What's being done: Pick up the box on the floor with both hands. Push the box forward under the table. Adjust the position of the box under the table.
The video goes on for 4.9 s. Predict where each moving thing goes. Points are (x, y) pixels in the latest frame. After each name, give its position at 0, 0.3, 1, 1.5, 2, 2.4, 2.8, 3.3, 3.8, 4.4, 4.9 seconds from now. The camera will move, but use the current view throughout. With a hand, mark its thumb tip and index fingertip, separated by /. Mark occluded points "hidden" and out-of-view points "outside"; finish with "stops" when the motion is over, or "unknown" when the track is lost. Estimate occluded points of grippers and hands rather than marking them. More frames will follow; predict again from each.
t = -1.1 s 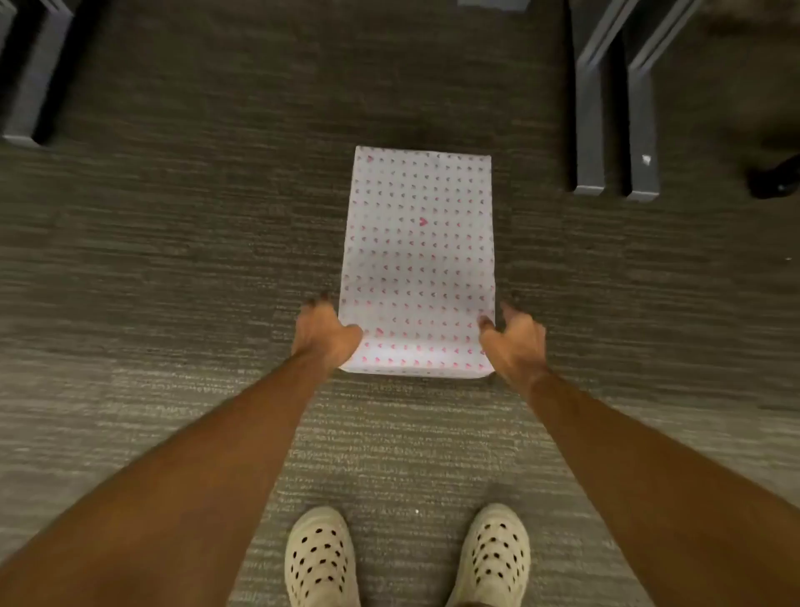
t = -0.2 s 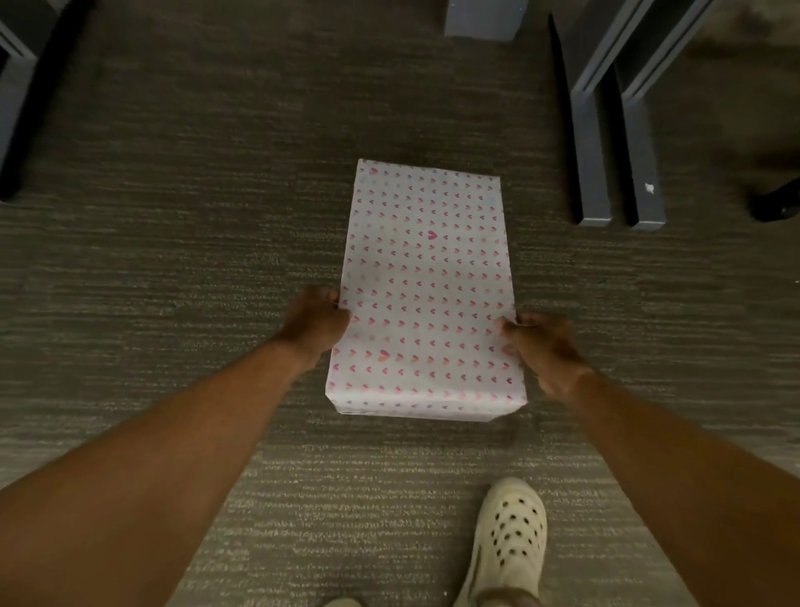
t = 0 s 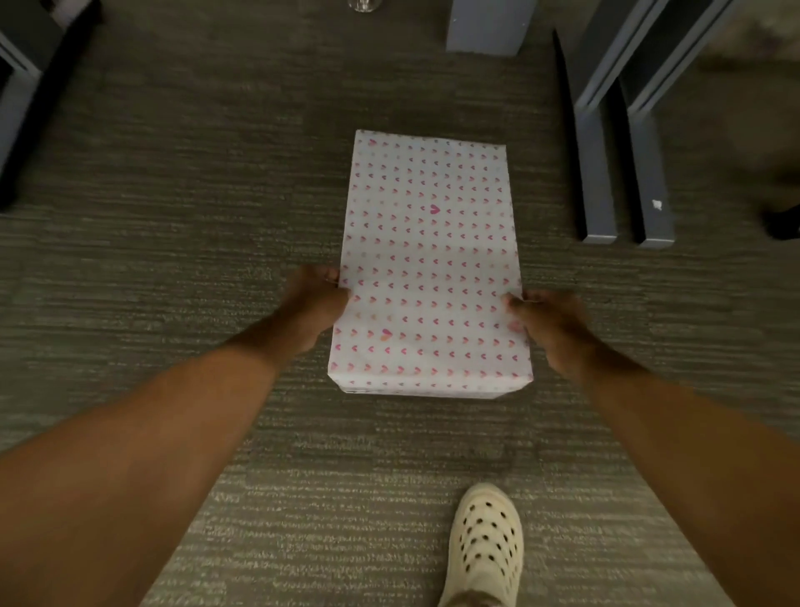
white box with pink hearts: (431, 260) (455, 215) (455, 149) (450, 158) (448, 160) (448, 165) (448, 165) (448, 165) (448, 165) (448, 165) (472, 163)
left hand: (351, 281)/(353, 277) (375, 234)/(378, 232) (387, 162)/(393, 161) (384, 163)/(389, 166) (391, 169)/(377, 166) (427, 157)/(395, 96) (445, 162)/(412, 87) (438, 167)/(405, 90) (405, 177)/(375, 144) (384, 166)/(373, 169) (407, 161)/(403, 159)
right hand: (505, 291)/(505, 292) (523, 239)/(522, 245) (511, 163)/(518, 167) (506, 169)/(510, 171) (497, 171)/(507, 175) (478, 160)/(522, 111) (476, 162)/(523, 99) (478, 164)/(529, 101) (496, 172)/(532, 138) (503, 175)/(507, 180) (525, 168)/(530, 171)

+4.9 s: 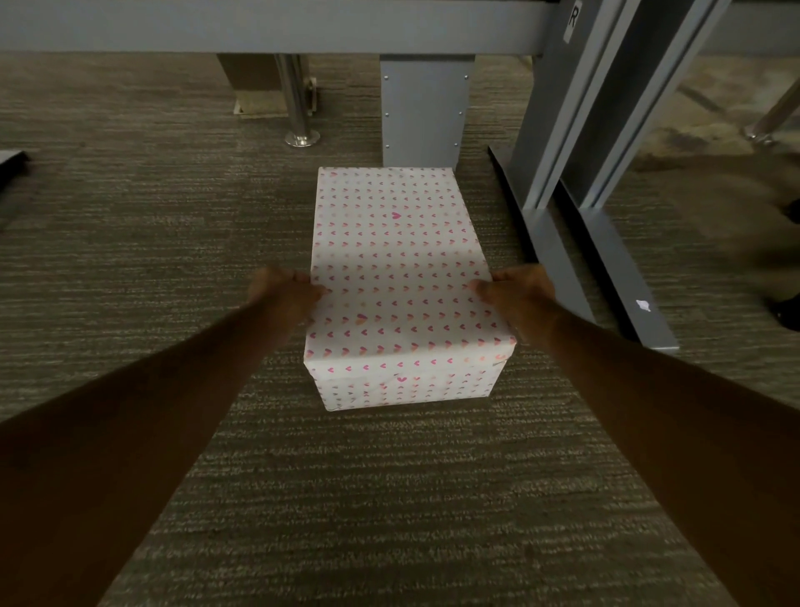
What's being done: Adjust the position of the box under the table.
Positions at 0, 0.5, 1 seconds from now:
white box with pink hearts: (401, 283) (488, 277) (493, 259)
left hand: (319, 288)/(317, 285) (407, 274)/(402, 273) (425, 256)/(415, 253)
right hand: (471, 283)/(479, 285) (546, 272)/(555, 274) (561, 249)/(573, 248)

